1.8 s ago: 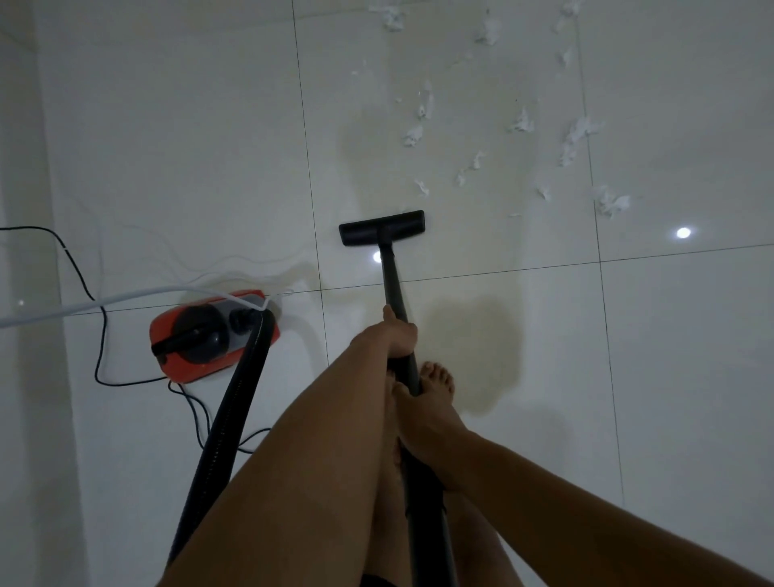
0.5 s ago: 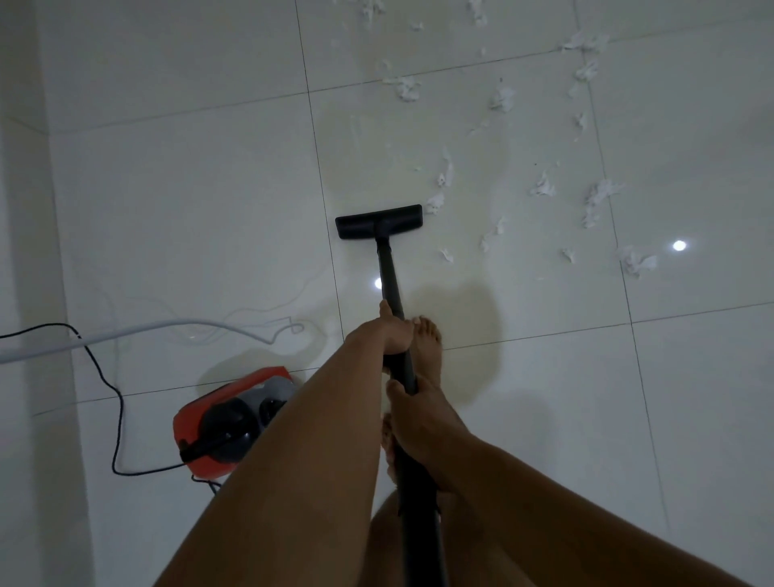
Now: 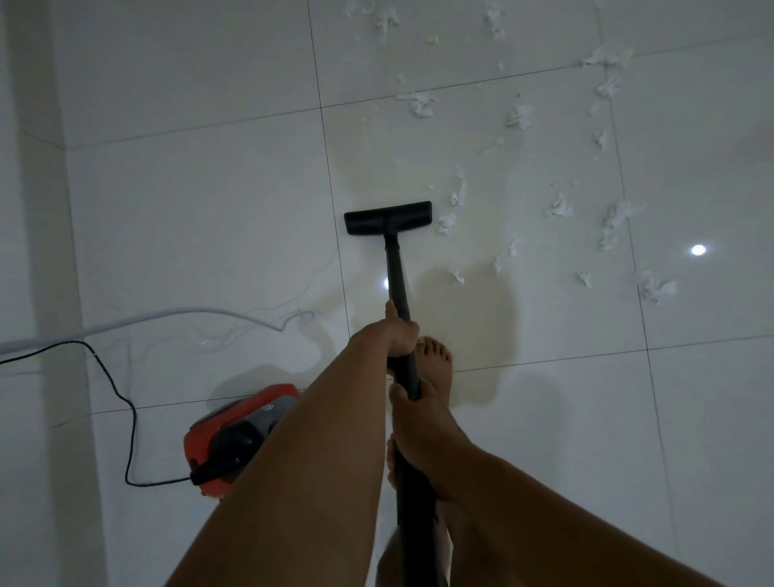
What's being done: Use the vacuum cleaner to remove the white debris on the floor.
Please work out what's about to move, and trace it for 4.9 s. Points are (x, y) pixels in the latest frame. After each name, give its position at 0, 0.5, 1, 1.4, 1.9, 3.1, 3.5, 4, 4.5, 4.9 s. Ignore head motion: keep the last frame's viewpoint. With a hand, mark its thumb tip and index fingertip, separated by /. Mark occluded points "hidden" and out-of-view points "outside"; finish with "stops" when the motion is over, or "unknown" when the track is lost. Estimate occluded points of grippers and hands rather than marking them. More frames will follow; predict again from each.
black vacuum wand with floor nozzle: (404, 367) (404, 328) (411, 309) (406, 334) (424, 331) (379, 194) (362, 176) (341, 134) (345, 104) (356, 95)
red and black vacuum canister: (237, 438) (235, 409) (235, 399) (228, 417) (241, 406) hidden hidden hidden hidden hidden
left hand: (411, 325)/(387, 299) (411, 291)/(389, 268) (414, 273)/(392, 253) (408, 293)/(383, 271) (425, 292)/(400, 270) (385, 171)/(361, 160) (371, 154)/(350, 142) (354, 114)/(335, 101) (358, 87)/(340, 77) (366, 77)/(347, 67)
right hand: (405, 368)/(401, 363) (403, 339)/(398, 331) (400, 305)/(400, 319) (405, 353)/(401, 347) (414, 335)/(420, 336) (367, 180)/(367, 190) (350, 161)/(350, 168) (321, 119)/(318, 131) (330, 91)/(329, 91) (337, 70)/(338, 86)

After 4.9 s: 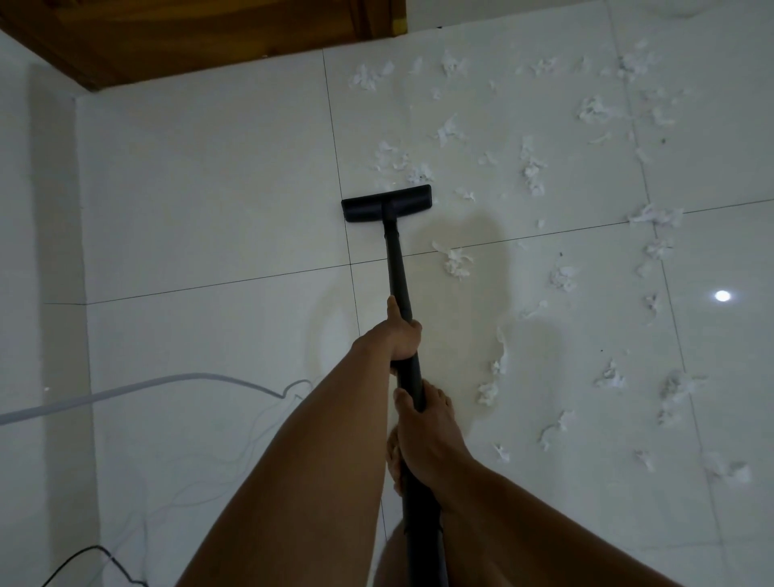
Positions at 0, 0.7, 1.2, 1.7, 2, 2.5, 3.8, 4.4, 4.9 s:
black vacuum wand with floor nozzle: (408, 369) (412, 357) (409, 343) (407, 331) (406, 320) (397, 318) (370, 213) (365, 200) (359, 185)
left hand: (414, 323)/(390, 295) (417, 309)/(392, 284) (415, 295)/(391, 269) (413, 284)/(390, 260) (411, 274)/(387, 250) (404, 267)/(379, 245) (381, 175)/(362, 159) (375, 161)/(356, 146) (370, 148)/(351, 133)
right hand: (394, 387)/(394, 394) (399, 372)/(399, 375) (398, 355)/(396, 358) (398, 345)/(395, 347) (397, 332)/(394, 332) (383, 322)/(379, 325) (356, 212)/(351, 219) (350, 197)/(354, 200) (344, 180)/(350, 180)

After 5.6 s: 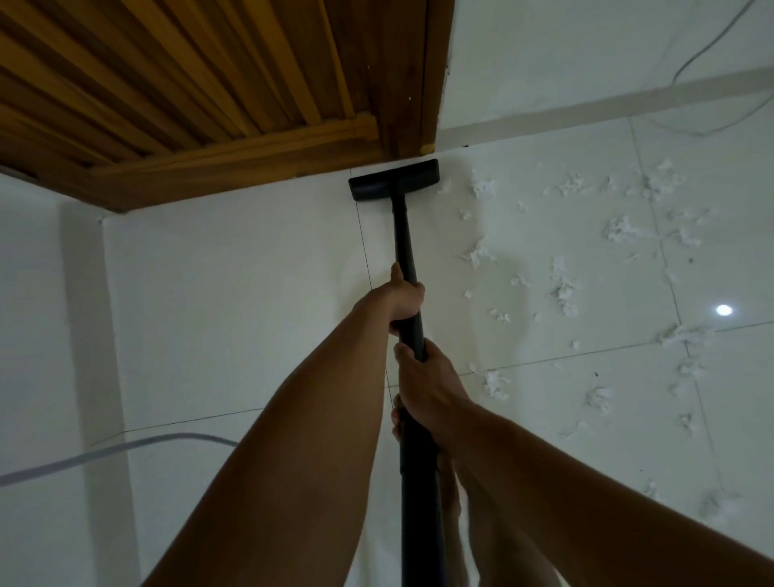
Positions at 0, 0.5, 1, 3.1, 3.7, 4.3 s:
black vacuum wand with floor nozzle: (411, 336) (383, 277) (387, 264) outside outside outside
left hand: (417, 285)/(394, 261) (396, 244)/(378, 234) (398, 232)/(383, 234) outside outside outside
right hand: (399, 345)/(397, 348) (370, 276)/(369, 287) (373, 261)/(371, 274) outside outside outside

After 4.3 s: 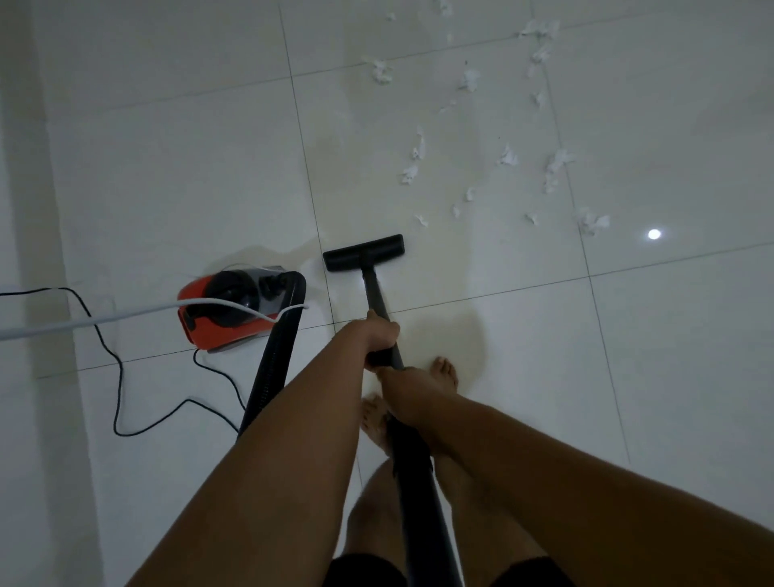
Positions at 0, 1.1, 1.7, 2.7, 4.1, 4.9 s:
black vacuum wand with floor nozzle: (387, 361) (474, 353) (468, 315) (461, 271) (425, 165) (414, 117)
red and black vacuum canister: (238, 307) (289, 296) (296, 282) (297, 258) (284, 190) (279, 151)
left hand: (394, 329)/(372, 313) (469, 319)/(440, 299) (466, 283)/(439, 264) (459, 238)/(434, 221) (424, 145)/(401, 132) (415, 103)/(394, 92)
right hand: (403, 362)/(401, 377) (485, 365)/(481, 369) (469, 319)/(462, 334) (459, 270)/(453, 283) (424, 154)/(428, 157) (419, 97)/(415, 116)

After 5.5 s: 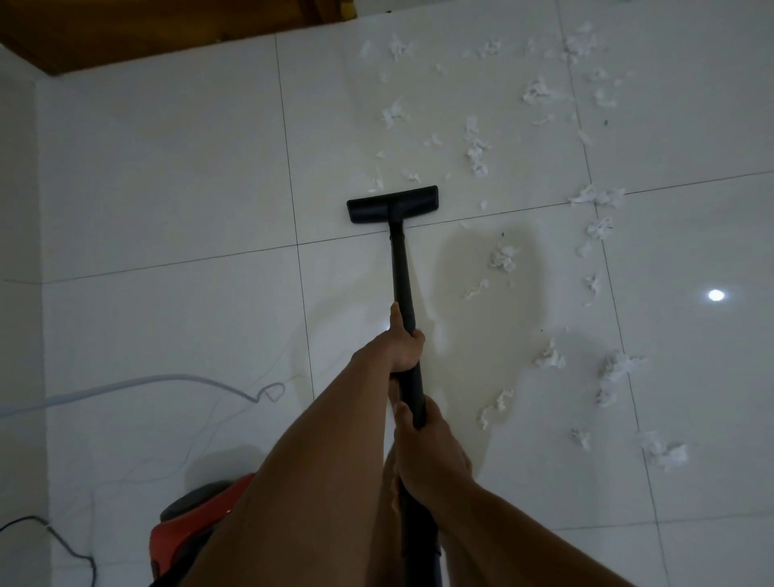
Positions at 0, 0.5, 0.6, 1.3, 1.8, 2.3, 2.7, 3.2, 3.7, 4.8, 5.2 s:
black vacuum wand with floor nozzle: (410, 381) (401, 347) (399, 343) (393, 298) (387, 272) (377, 240) (376, 195) (379, 165) (380, 149) (358, 68) (367, 24)
red and black vacuum canister: (193, 533) (173, 470) (172, 464) (167, 399) hidden hidden hidden hidden hidden hidden hidden
left hand: (421, 332)/(394, 302) (411, 303)/(387, 275) (409, 298)/(386, 271) (404, 255)/(382, 230) (399, 231)/(378, 208) (390, 204)/(370, 184) (390, 168)/(369, 149) (391, 137)/(371, 122) (391, 123)/(371, 107) (371, 45)/(350, 37) (384, 1)/(364, 3)
right hand: (403, 400)/(413, 383) (393, 361)/(409, 343) (390, 355)/(405, 338) (381, 307)/(382, 319) (373, 275)/(373, 289) (365, 237)/(367, 248) (362, 193)/(362, 193) (363, 149)/(368, 173) (365, 125)/(369, 151) (331, 8)/(340, 45) outside

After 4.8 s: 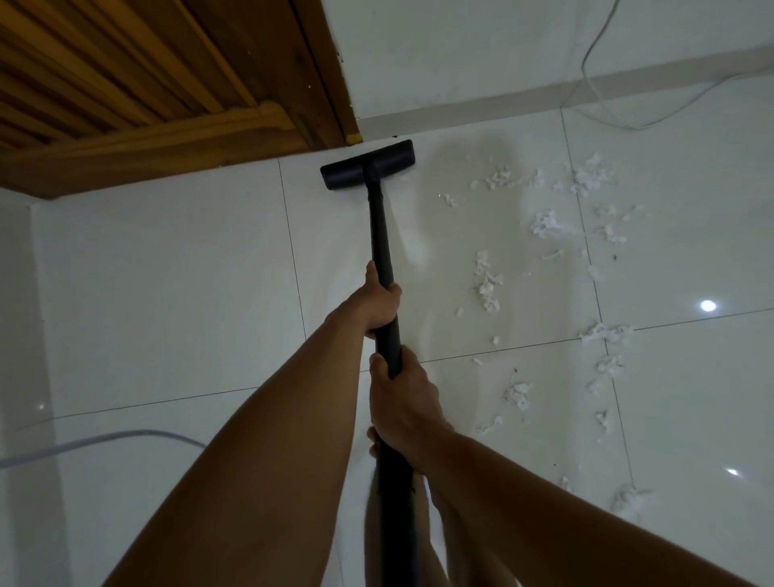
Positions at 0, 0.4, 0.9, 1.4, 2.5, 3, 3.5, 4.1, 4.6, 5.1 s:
black vacuum wand with floor nozzle: (388, 341) (395, 300) (391, 256) (389, 246) (387, 271) (413, 414) outside outside outside outside
red and black vacuum canister: hidden hidden (290, 475) (290, 475) hidden hidden outside outside outside outside
left hand: (395, 285)/(371, 258) (408, 247)/(384, 225) (404, 219)/(383, 205) (399, 215)/(376, 201) (401, 242)/(382, 247) (424, 370)/(400, 358) (442, 553)/(420, 513) outside outside outside
right hand: (369, 347)/(375, 356) (383, 293)/(385, 305) (376, 244)/(376, 261) (372, 234)/(370, 249) (366, 266)/(364, 290) (401, 457)/(393, 474) outside outside outside outside

